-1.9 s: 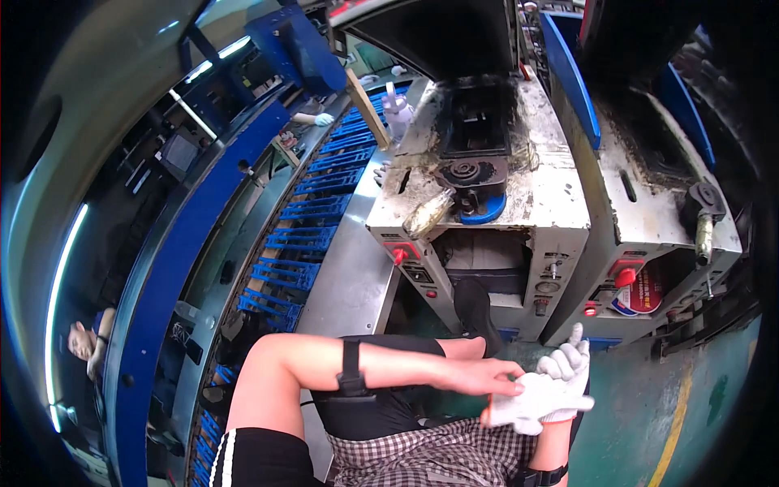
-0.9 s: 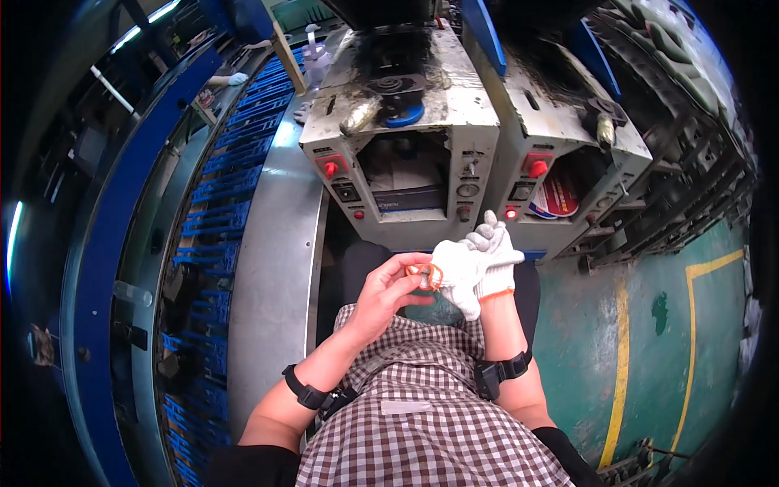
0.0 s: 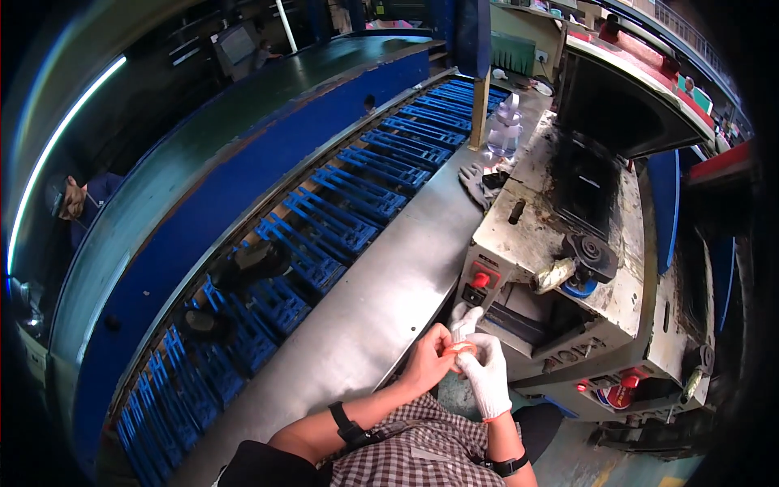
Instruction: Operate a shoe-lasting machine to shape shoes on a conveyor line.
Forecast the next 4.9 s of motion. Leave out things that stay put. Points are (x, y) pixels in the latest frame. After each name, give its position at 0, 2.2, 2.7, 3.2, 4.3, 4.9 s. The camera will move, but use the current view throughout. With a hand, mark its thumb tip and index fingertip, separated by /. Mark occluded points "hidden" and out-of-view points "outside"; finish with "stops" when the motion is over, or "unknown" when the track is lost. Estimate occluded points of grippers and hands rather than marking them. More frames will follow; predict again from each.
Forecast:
white work glove with orange cuff: (463, 329) (417, 303) hidden hidden hidden hidden
left hand: (460, 347)/(448, 346) (428, 266)/(439, 260) (399, 286)/(384, 256) (384, 308)/(380, 284) (387, 275)/(384, 253) (259, 274)/(244, 279)
right hand: (459, 357)/(467, 342) (421, 366)/(424, 365) (444, 399)/(447, 395) (469, 446)/(456, 453) (650, 253)/(664, 225) (675, 85)/(670, 57)

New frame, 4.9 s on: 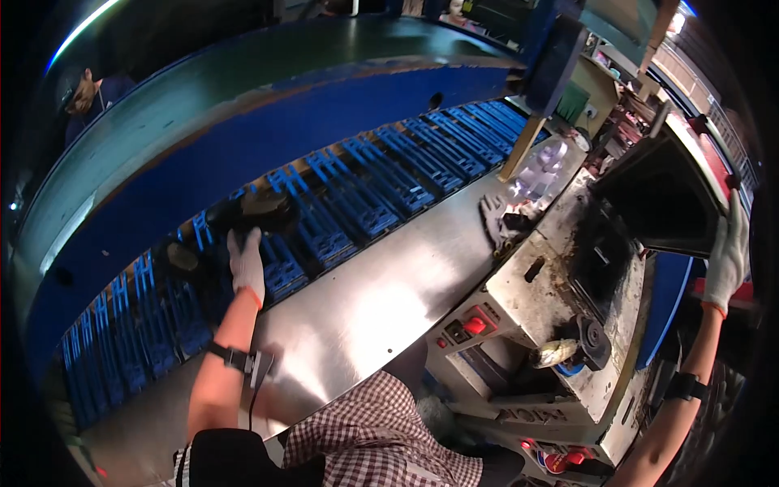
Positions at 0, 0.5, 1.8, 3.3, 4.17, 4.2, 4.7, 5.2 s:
black shoe on a last: (253, 212) (272, 210) (630, 279) (641, 279) hidden hidden hidden hidden
red press lid with black handle: (682, 183) (682, 183) (682, 183) (669, 204) (622, 260) (619, 259) (616, 268) (585, 254)
press locking lever with taped handle: (575, 348) (575, 348) (575, 348) (575, 348) (600, 373) stops
left hand: (250, 229)/(232, 227) (251, 178)/(251, 200) (615, 233)/(608, 234) (722, 211)/(709, 192) (625, 322)/(611, 303) (624, 321)/(610, 302) (617, 325)/(612, 309) (616, 323)/(609, 300)
right hand: (735, 222)/(742, 196) (738, 207)/(747, 187) (664, 285)/(646, 256) (566, 417)/(551, 405) (592, 414)/(569, 409) (596, 422)/(578, 411) (374, 418)/(366, 421) (425, 463)/(421, 471)

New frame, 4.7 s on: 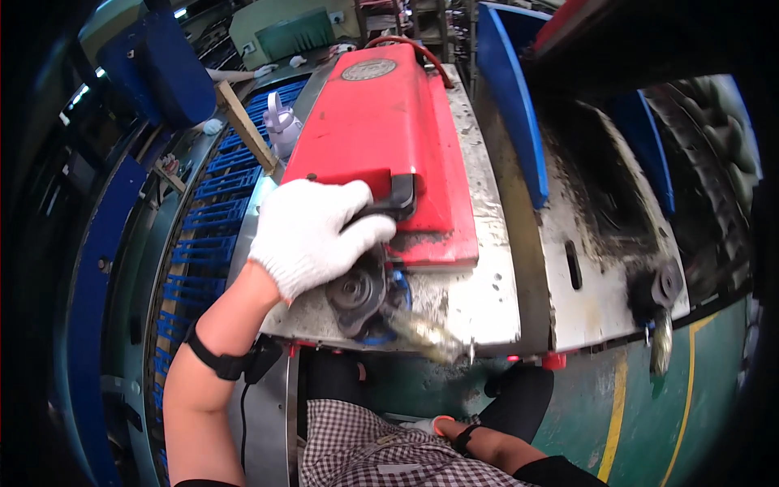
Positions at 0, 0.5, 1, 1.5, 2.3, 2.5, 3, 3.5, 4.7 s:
black shoe on a last: hidden hidden (164, 457) (172, 439) (220, 402) (341, 389) (620, 146) (603, 171) (650, 230)
red press lid with black handle: (380, 146) (334, 176) (364, 147) stops
red press lid with black handle: (615, 43) (615, 43) (615, 43) (615, 43) (615, 43) (615, 43) (615, 43) (596, 35) (628, 130)
press locking lever with taped handle: (662, 313) (662, 313) (662, 313) (662, 313) (662, 313) (662, 313) (662, 313) (662, 313) (662, 296)
left hand: (382, 228)/(360, 219) (379, 227)/(350, 214) (162, 375)/(147, 388) (163, 419)/(177, 448) (218, 458)/(219, 398) (301, 471)/(317, 365) (612, 61)/outside unknown
right hand: (398, 421)/(400, 425) (472, 417)/(475, 425) (507, 370)/(499, 363) (468, 373)/(462, 368) (363, 462)/(327, 413) (414, 481)/(408, 346) (626, 132)/(620, 100) (590, 163)/(597, 128) (639, 341)/(652, 330)

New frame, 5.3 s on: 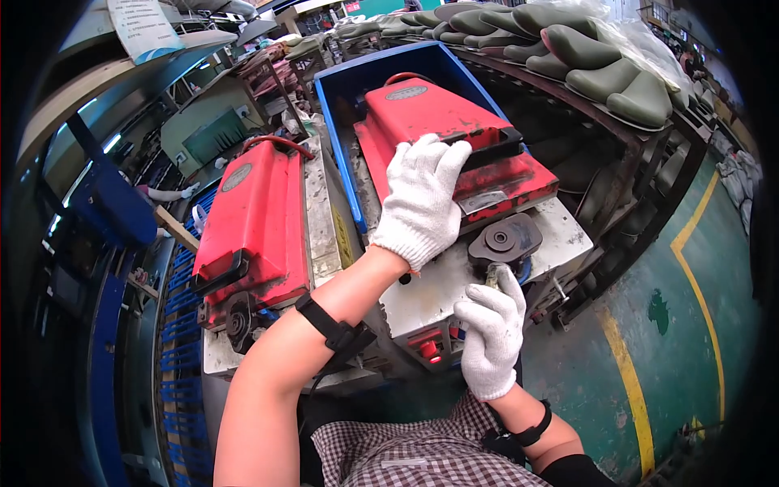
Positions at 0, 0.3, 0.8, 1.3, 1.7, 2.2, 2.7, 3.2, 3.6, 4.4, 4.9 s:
red press lid with black handle: (448, 146) (446, 154) (431, 141) (425, 145) stops
left hand: (443, 196)/(469, 147) (444, 224)/(470, 177) (462, 222)/(474, 177) (253, 281)/(242, 266) (270, 275)/(260, 267) (262, 275)/(257, 267) (261, 275)/(256, 269) (260, 267)/(261, 257) (262, 262)/(264, 252) (259, 267)/(260, 254) (258, 270)/(261, 255)
right hand: (474, 321)/(461, 309) (492, 311)/(481, 296) (495, 193)/(489, 165) (490, 176)/(484, 158) (496, 165)/(489, 146) (488, 173)/(486, 167) (486, 173)/(489, 172) (507, 155)/(509, 152) (526, 147)/(524, 138) (531, 146)/(527, 135) (518, 153)/(517, 145)

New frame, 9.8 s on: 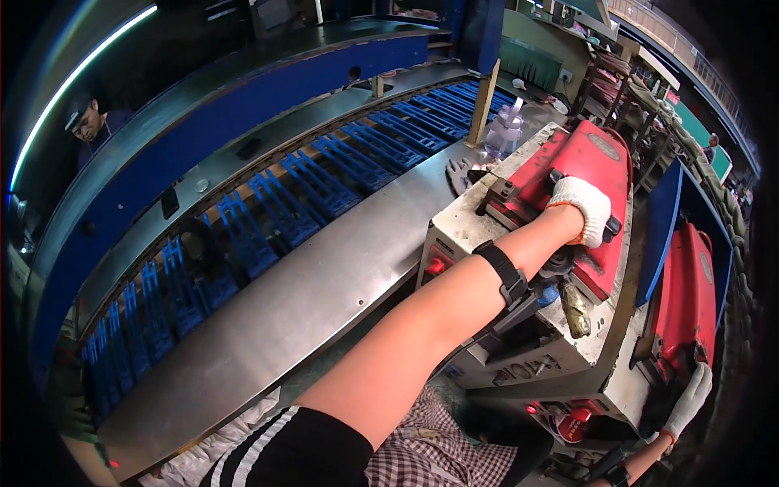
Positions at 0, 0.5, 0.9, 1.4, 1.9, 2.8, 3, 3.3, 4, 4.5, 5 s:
black shoe on a last: hidden hidden hidden hidden hidden hidden hidden (575, 194) (553, 188) (360, 180) (326, 158)
red press lid with black handle: (575, 195) (575, 195) (575, 195) (575, 195) (575, 195) (588, 201) (585, 191) (629, 151) (616, 113) stops
press locking lever with taped handle: (566, 290) (566, 290) (566, 290) (566, 290) (566, 290) (537, 267) (525, 266) stops
left hand: (588, 231)/(587, 223) (587, 232)/(584, 225) (601, 257)/(588, 225) (598, 258)/(581, 228) (593, 260)/(574, 234) (596, 247)/(582, 232) (599, 223)/(591, 207) (651, 145)/(654, 99) (500, 182)/(514, 181) (356, 163)/(357, 167) (343, 168)/(314, 171)
right hand: (700, 370)/(703, 365) (700, 371)/(701, 367) (701, 373)/(705, 366) (410, 416)/(415, 413) (390, 411)/(388, 409) (492, 287)/(510, 253) (502, 309)/(507, 272) (585, 244)/(598, 218) (603, 202)/(576, 188) (622, 316)/(638, 287) (596, 332)/(605, 308)

